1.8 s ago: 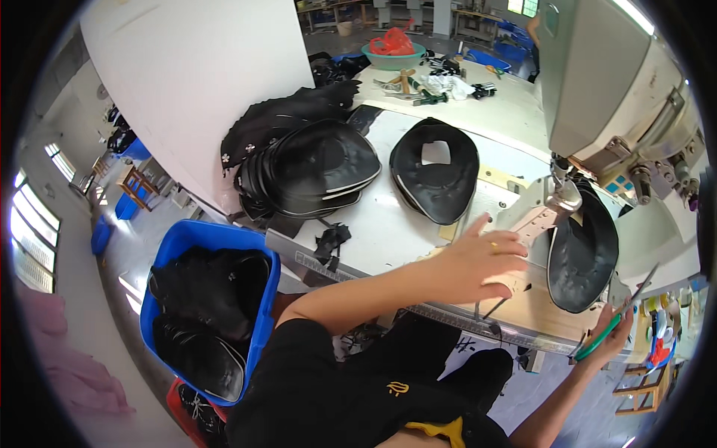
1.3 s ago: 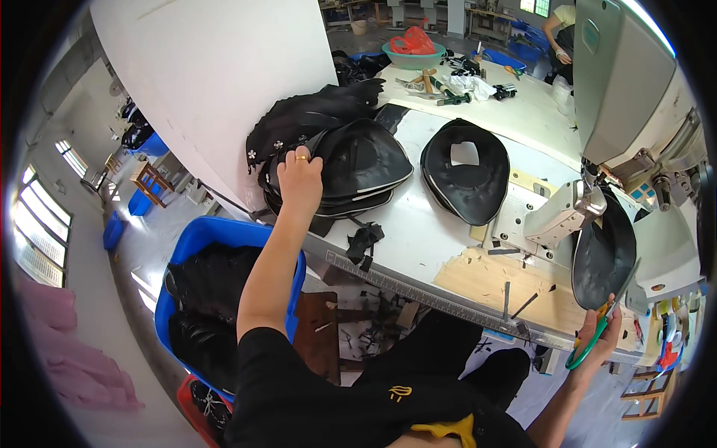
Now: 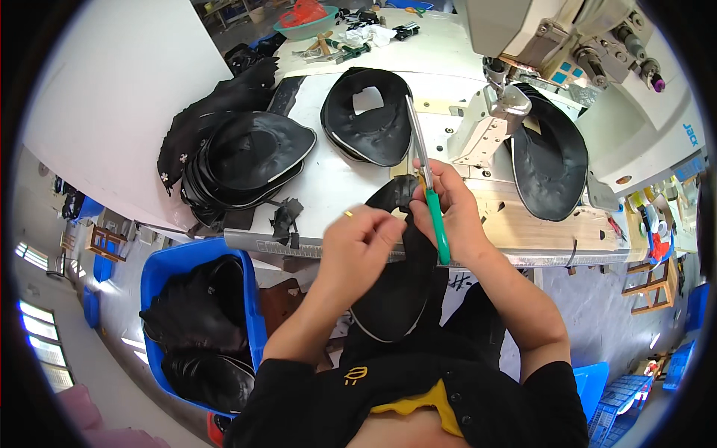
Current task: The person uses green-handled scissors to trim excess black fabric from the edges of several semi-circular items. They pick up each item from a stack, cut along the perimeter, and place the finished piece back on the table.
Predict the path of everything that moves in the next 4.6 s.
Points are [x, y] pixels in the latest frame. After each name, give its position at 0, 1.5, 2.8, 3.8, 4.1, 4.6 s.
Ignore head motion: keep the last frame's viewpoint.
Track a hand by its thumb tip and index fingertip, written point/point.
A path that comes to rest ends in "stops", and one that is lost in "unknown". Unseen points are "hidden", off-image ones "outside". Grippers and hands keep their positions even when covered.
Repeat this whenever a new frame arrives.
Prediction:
green and yellow handled scissors: [428, 183] [475, 247] [453, 185] [491, 242] [493, 228] [463, 215]
black leather shoe upper: [394, 267] [411, 271] [418, 269] [417, 260] [421, 261] [412, 272]
small black tape scrap: hidden [403, 232] [424, 235] [460, 204] [472, 194] [478, 194]
left hand: [394, 222]/[387, 216] [401, 236]/[414, 238] [419, 240]/[426, 244] [430, 244]/[431, 240] [420, 245]/[416, 240] [397, 234]/[395, 209]
right hand: [411, 208]/[418, 165] [475, 273]/[477, 227] [436, 210]/[438, 171] [509, 248]/[495, 218] [473, 250]/[489, 211] [445, 243]/[456, 203]

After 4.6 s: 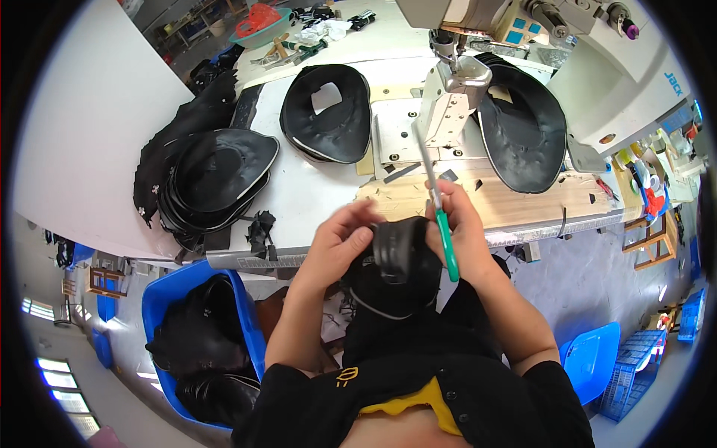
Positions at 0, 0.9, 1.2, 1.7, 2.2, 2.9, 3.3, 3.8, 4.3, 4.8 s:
green and yellow handled scissors: [437, 202] [475, 257] [474, 264] [479, 272] [468, 282] [482, 258] [453, 278] [453, 274] [451, 281] [451, 274]
black leather shoe upper: [394, 267] [417, 271] [411, 274] [411, 280] [417, 285] [415, 280] [402, 280] [406, 282] stops
left hand: [369, 233]/[364, 206] [369, 250]/[376, 229] [379, 262]/[378, 238] [410, 284]/[408, 273] [413, 282]/[415, 274] [410, 279]/[407, 264] [374, 258]/[368, 244] [394, 270]/[381, 256] [415, 293]/[400, 276] [407, 282]/[390, 259]
right hand: [423, 233]/[427, 190] [488, 273]/[484, 234] [491, 271]/[481, 239] [501, 273]/[481, 243] [475, 311]/[464, 268] [478, 291]/[485, 239] [452, 321]/[454, 263] [457, 305]/[457, 255] [453, 313]/[451, 260] [456, 306]/[455, 250]

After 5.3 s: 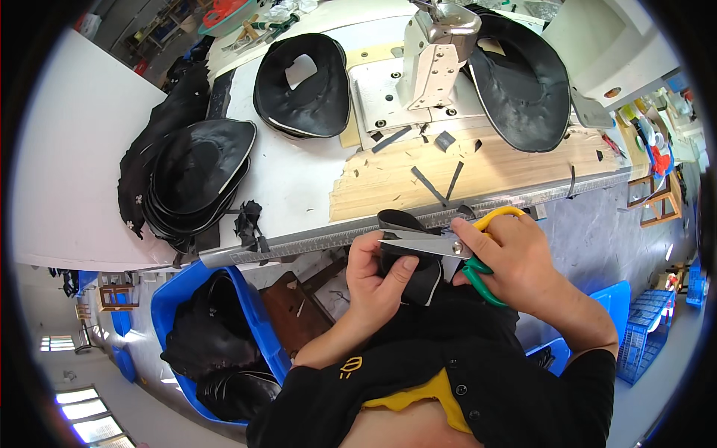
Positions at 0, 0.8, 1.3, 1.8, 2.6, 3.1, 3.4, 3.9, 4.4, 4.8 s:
green and yellow handled scissors: [456, 246] [452, 255] [454, 235] [472, 212] [559, 121] [558, 113] [586, 171] [533, 213] [492, 191] [498, 202]
black leather shoe upper: [410, 259] [409, 259] [403, 256] [395, 237] [522, 93] [527, 78] stops
black leather shoe upper: [202, 166] [202, 166] [202, 166] [202, 166] [202, 166] [202, 166] [202, 166] [202, 166] [210, 160] [188, 179]
left hand: [414, 258]/[392, 235] [400, 257]/[384, 228] [365, 237]/[357, 209] [270, 205]/[285, 179] [483, 18]/[479, 10] [528, 93]/[537, 61] [421, 149]/[417, 121] [293, 119]/[271, 103] [174, 199]/[160, 187] [138, 197]/[136, 194]
right hand: [464, 277]/[461, 226] [449, 294]/[440, 237] [459, 268]/[459, 211] [462, 249]/[449, 199] [543, 131]/[560, 114] [542, 113]/[561, 107] [566, 162]/[584, 153] [510, 215]/[532, 185] [467, 202]/[489, 169] [472, 206]/[490, 172]

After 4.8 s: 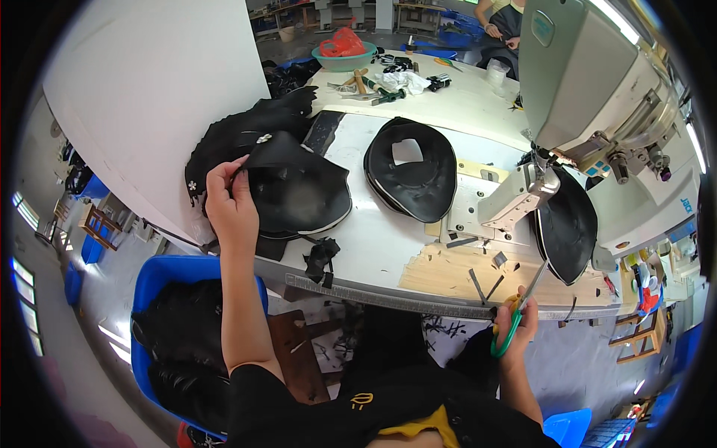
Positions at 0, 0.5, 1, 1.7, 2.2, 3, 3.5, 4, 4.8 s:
green and yellow handled scissors: [519, 310] [481, 265] [483, 263] [449, 259] [430, 276] [454, 257] [474, 297] [470, 290] [435, 231]
black leather shoe upper: [294, 188] [430, 290] [439, 321] [415, 307] [388, 313] [414, 313] [420, 304] [412, 302] [389, 284]
left hand: [243, 172]/[241, 168] [454, 251]/[451, 232] [441, 308]/[446, 283] [407, 250]/[396, 235] [418, 287]/[417, 284] [413, 278]/[419, 274] [423, 275]/[432, 272] [423, 271]/[423, 266] [498, 279]/[500, 275]
right hand: [499, 308]/[519, 287] [464, 284]/[482, 242] [464, 284]/[477, 246] [441, 274]/[439, 242] [426, 289]/[425, 256] [438, 282]/[448, 248] [479, 309]/[483, 280] [474, 305]/[476, 277] [434, 254]/[447, 236]

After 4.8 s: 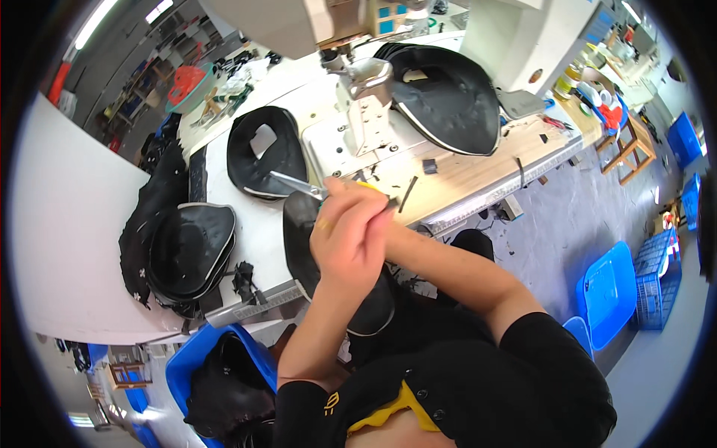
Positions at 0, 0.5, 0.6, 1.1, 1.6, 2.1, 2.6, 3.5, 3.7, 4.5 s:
green and yellow handled scissors: [319, 193] [317, 200] [316, 200] [324, 199] [328, 196] [330, 198] [332, 201] [339, 212] [343, 200] [390, 246]
black leather shoe upper: [319, 263] [326, 275] [325, 276] [335, 272] [340, 265] [339, 265] [339, 265] [352, 277] [355, 274] [333, 283]
small black tape scrap: [430, 166] [333, 208] [312, 218] [215, 266] [254, 284] hidden hidden hidden hidden hidden
left hand: [379, 208]/[377, 204] [425, 172]/[423, 172] [423, 177]/[420, 176] [225, 270]/[221, 269] [267, 291]/[254, 282] [243, 293]/[238, 295] [250, 290]/[241, 278] [268, 263]/[250, 252] [346, 285]/[343, 256] [304, 279]/[295, 263]
right hand: [334, 212]/[334, 189] [328, 216]/[335, 197] [326, 216]/[332, 198] [342, 216]/[329, 187] [346, 210]/[333, 180] [343, 212]/[333, 182] [344, 213]/[332, 184] [349, 219]/[333, 193] [347, 223]/[332, 187] [413, 257]/[379, 223]

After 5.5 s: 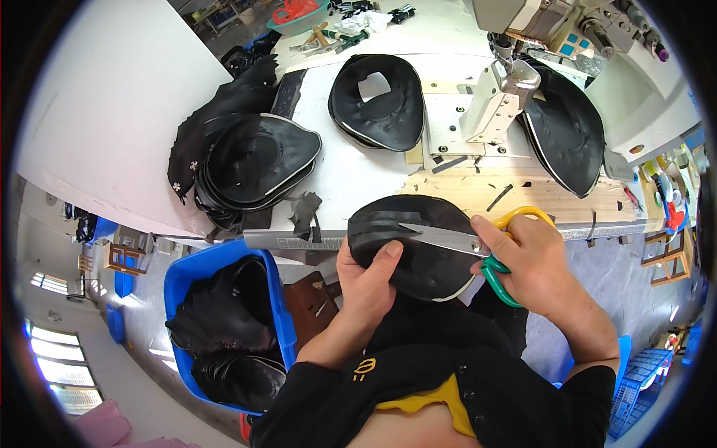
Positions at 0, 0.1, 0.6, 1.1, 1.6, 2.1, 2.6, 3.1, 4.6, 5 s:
green and yellow handled scissors: [476, 245] [477, 247] [473, 252] [465, 258] [475, 258] [480, 244] [445, 264] [448, 262] [459, 256] [452, 261]
black leather shoe upper: [412, 249] [412, 249] [417, 264] [422, 265] [412, 265] [406, 266] [393, 266] [404, 269] [411, 272] [405, 266]
left hand: [398, 245]/[386, 223] [398, 246]/[386, 224] [411, 265]/[402, 240] [425, 269]/[424, 255] [398, 254]/[391, 236] [383, 253]/[378, 234] [368, 249]/[357, 238] [395, 264]/[378, 250] [406, 269]/[393, 257] [394, 255]/[380, 244]
right hand: [482, 269]/[481, 221] [486, 267]/[483, 223] [489, 263]/[476, 227] [483, 268]/[469, 231] [481, 281]/[479, 235] [474, 275]/[483, 225] [445, 300]/[447, 246] [449, 300]/[449, 244] [459, 293]/[461, 239] [455, 293]/[459, 243]

